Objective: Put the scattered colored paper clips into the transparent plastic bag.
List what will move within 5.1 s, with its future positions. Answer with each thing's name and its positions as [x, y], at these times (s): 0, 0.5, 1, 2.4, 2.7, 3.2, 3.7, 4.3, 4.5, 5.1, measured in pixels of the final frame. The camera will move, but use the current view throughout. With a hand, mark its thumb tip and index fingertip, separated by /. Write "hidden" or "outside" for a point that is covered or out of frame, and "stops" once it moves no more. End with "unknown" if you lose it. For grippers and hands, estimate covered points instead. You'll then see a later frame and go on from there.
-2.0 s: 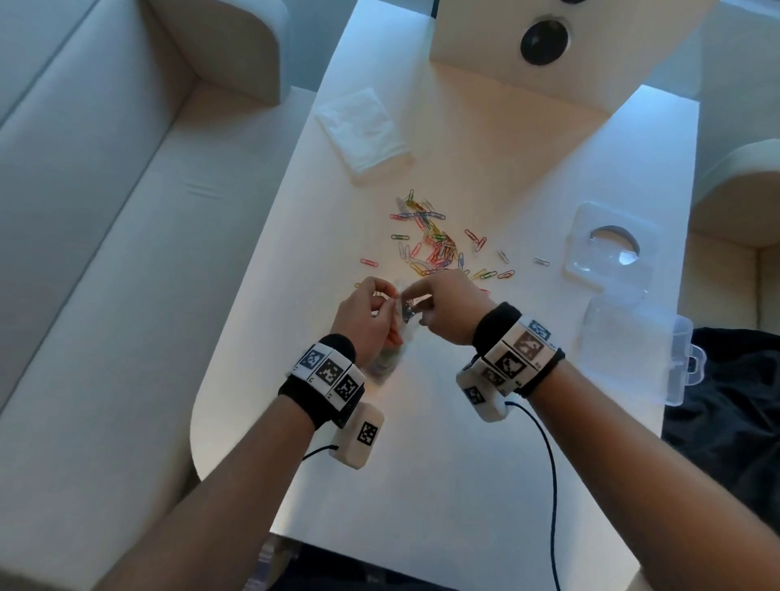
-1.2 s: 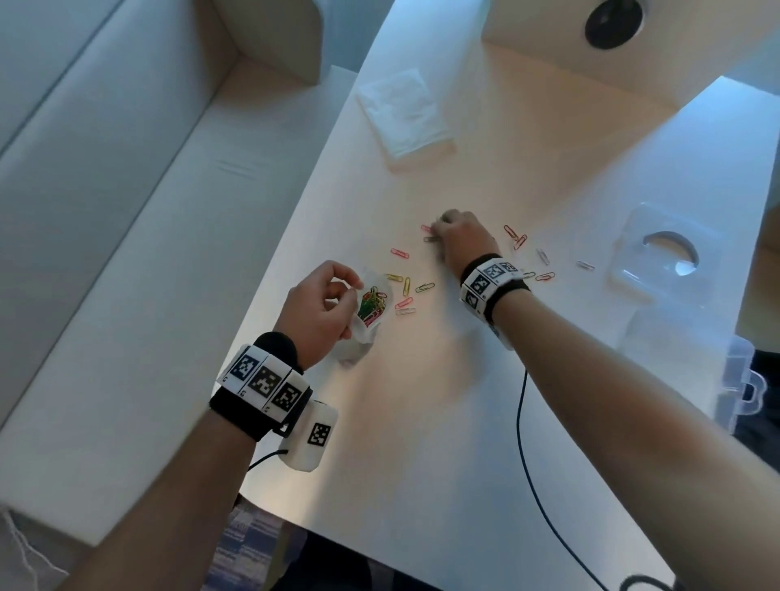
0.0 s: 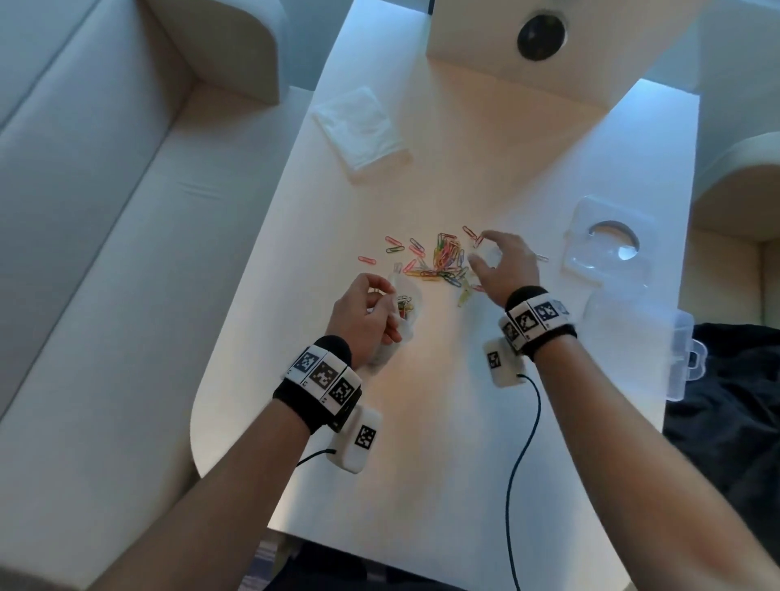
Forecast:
transparent plastic zip bag: [400, 317] [396, 325] [411, 329] [404, 336] [417, 339] [412, 334] [335, 338] [376, 324] [392, 331] [386, 326]
colored paper clips: [444, 258] [425, 266] [436, 281] [422, 286] [422, 286] [422, 286] [401, 278] [412, 291] [400, 281] [393, 276]
left hand: [387, 295]/[391, 295] [382, 309]/[386, 309] [400, 313]/[408, 310] [388, 320]/[394, 320] [402, 327]/[410, 324] [395, 322]/[402, 320] [311, 318]/[320, 317] [361, 314]/[368, 312] [381, 314]/[389, 311] [369, 309]/[376, 306]
right hand: [470, 253]/[481, 235] [450, 263]/[440, 263] [445, 298]/[436, 288] [455, 293]/[453, 291] [473, 297]/[463, 292] [463, 296]/[472, 275] [389, 312]/[415, 267] [446, 292]/[445, 285] [419, 296]/[410, 291] [423, 293]/[406, 286]

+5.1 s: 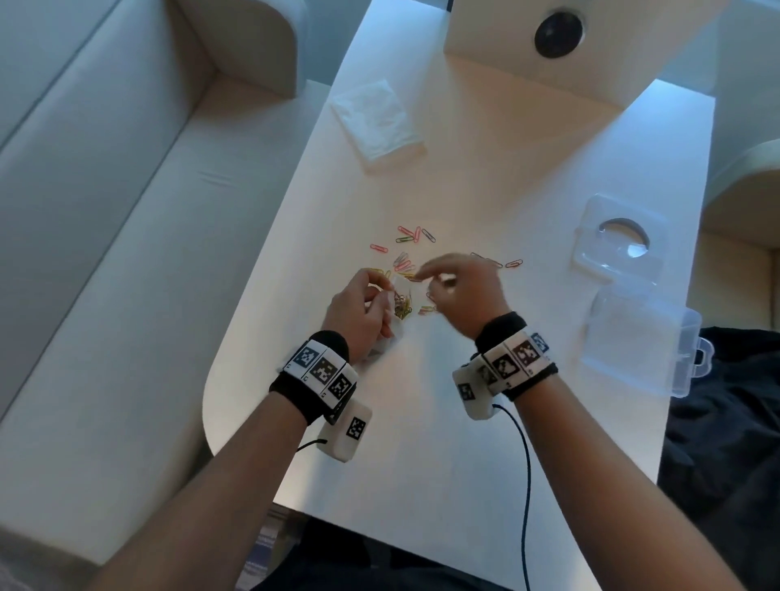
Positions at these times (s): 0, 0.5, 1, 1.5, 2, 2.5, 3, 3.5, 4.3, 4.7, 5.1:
transparent plastic zip bag: [397, 310] [327, 311] [339, 320] [370, 319] [384, 329] [361, 329] [373, 337] [394, 345] [407, 344] [354, 345] [318, 356]
colored paper clips: [406, 262] [399, 263] [437, 294] [422, 301] [436, 295] [421, 305] [445, 303] [451, 317] [464, 298] [422, 320] [402, 332]
left hand: [381, 293]/[389, 290] [300, 295]/[310, 293] [320, 307]/[327, 304] [354, 305]/[360, 303] [376, 307]/[381, 304] [338, 314]/[346, 313] [358, 327]/[364, 324] [382, 335]/[388, 333] [392, 327]/[400, 326] [336, 328]/[342, 324] [298, 337]/[307, 334]
right hand: [435, 279]/[418, 271] [404, 232]/[437, 211] [392, 305]/[380, 282] [424, 282]/[421, 274] [394, 317]/[388, 328] [424, 265]/[431, 240] [446, 347]/[419, 319] [450, 326]/[451, 333] [419, 326]/[410, 332] [436, 308]/[449, 286] [372, 336]/[369, 303]

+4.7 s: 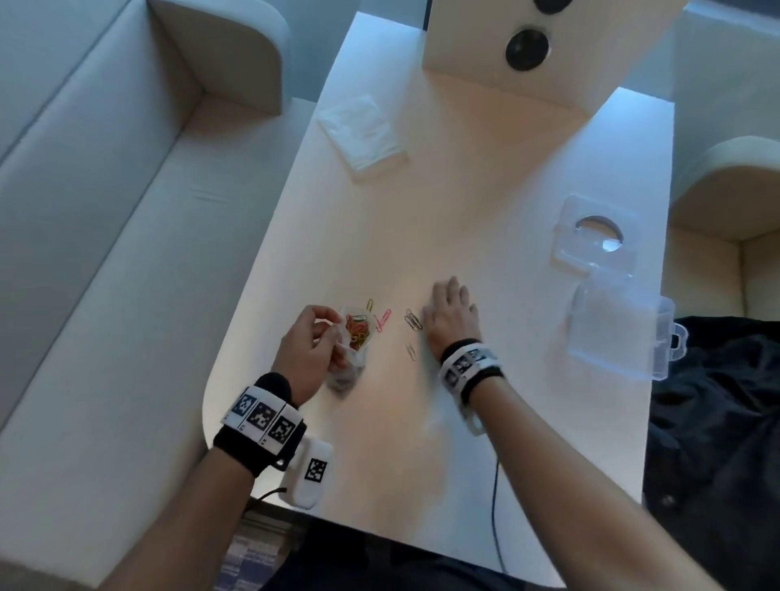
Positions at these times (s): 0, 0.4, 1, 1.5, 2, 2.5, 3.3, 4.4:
transparent plastic zip bag: [351, 344] [316, 356] [337, 354] [372, 362] [372, 357] [372, 361] [386, 368] [352, 376]
colored paper clips: [414, 319] [396, 331] [415, 355] [382, 353] [374, 355] [373, 360] [388, 368] [353, 375]
left hand: [332, 328]/[339, 324] [296, 338]/[305, 334] [320, 344]/[327, 341] [362, 342]/[368, 341] [353, 345]/[359, 343] [352, 352]/[360, 349] [369, 359]/[375, 356] [332, 365]/[339, 364]
right hand: [427, 307]/[438, 285] [367, 337]/[362, 305] [420, 341]/[419, 344] [381, 353]/[382, 348] [404, 345]/[399, 324] [430, 402]/[417, 378] [408, 356]/[408, 347] [408, 403]/[403, 382]

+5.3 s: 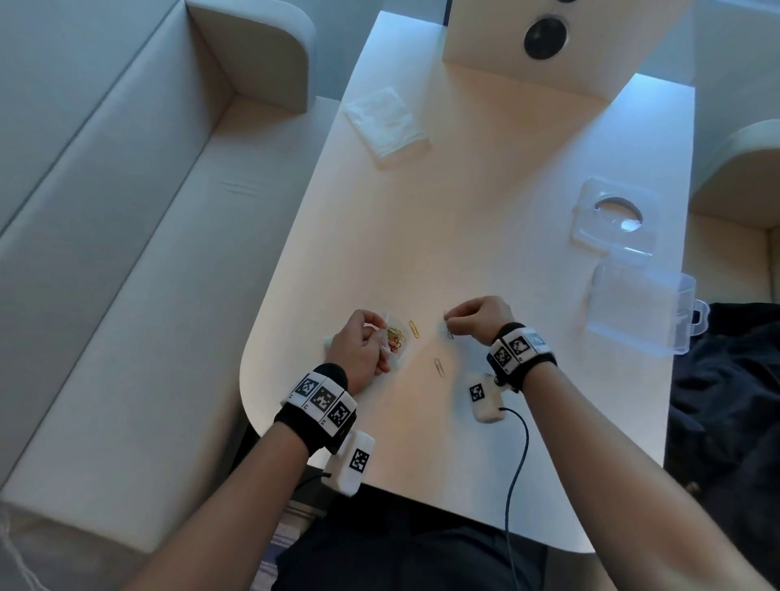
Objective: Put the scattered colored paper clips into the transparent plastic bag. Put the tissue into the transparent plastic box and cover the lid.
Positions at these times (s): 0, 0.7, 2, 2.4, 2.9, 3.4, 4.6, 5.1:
transparent plastic zip bag: [392, 341] [386, 338] [390, 349] [411, 350] [431, 358] [433, 345] [393, 318] [393, 318]
colored paper clips: [394, 339] [389, 333] [392, 345] [414, 335] [430, 369] [430, 351] [392, 322] [392, 322]
folded white tissue: [385, 123] [385, 123] [385, 123] [385, 123] [385, 123] [385, 123] [394, 126] [415, 189]
transparent plastic box: [641, 308] [641, 308] [641, 308] [641, 308] [641, 308] [641, 308] [611, 305] [515, 335]
left hand: [377, 330]/[384, 327] [367, 326]/[374, 324] [371, 341]/[379, 337] [401, 332]/[400, 331] [452, 335]/[454, 323] [418, 304]/[418, 305] [387, 183]/[388, 176] [398, 218]/[406, 218]
right hand: [447, 326]/[447, 320] [435, 323]/[413, 321] [414, 339]/[418, 332] [440, 370]/[438, 348] [451, 341]/[453, 342] [480, 321]/[481, 322] [651, 312]/[658, 295] [573, 345]/[557, 317]

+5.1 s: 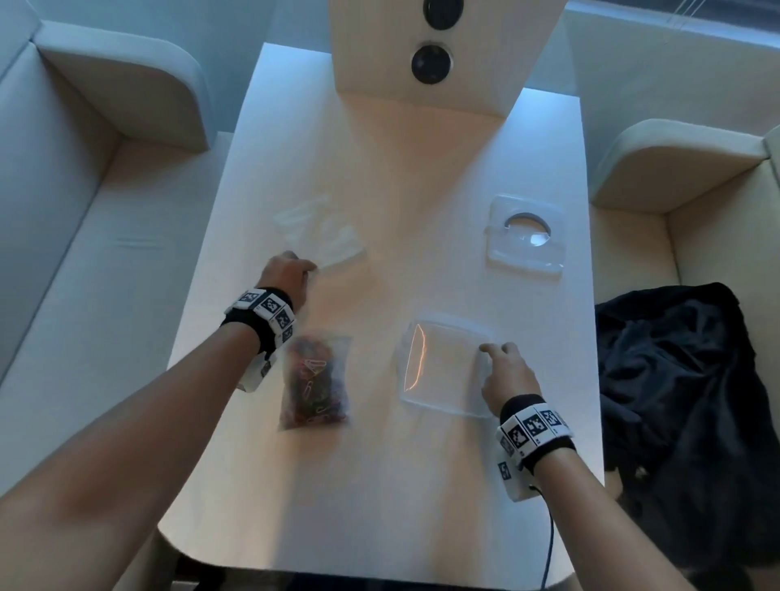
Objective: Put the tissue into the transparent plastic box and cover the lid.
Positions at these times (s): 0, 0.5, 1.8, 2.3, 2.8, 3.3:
folded white tissue: [321, 234] [447, 361] [442, 411] [442, 411] hidden hidden
transparent plastic box: [448, 366] [437, 394] stops
transparent lid with handle: [526, 234] [526, 234] [572, 289] [472, 367] [447, 393] [446, 390]
left hand: [303, 270]/[314, 267] [410, 403]/[420, 401] [427, 397]/[436, 383] [441, 376]/[426, 356] [415, 411]/[401, 370] [406, 402]/[398, 377]
right hand: [500, 376]/[483, 346] [448, 409]/[443, 405] [586, 317]/[608, 319] [507, 421]/[529, 374] [483, 426]/[505, 400] [496, 413]/[498, 388]

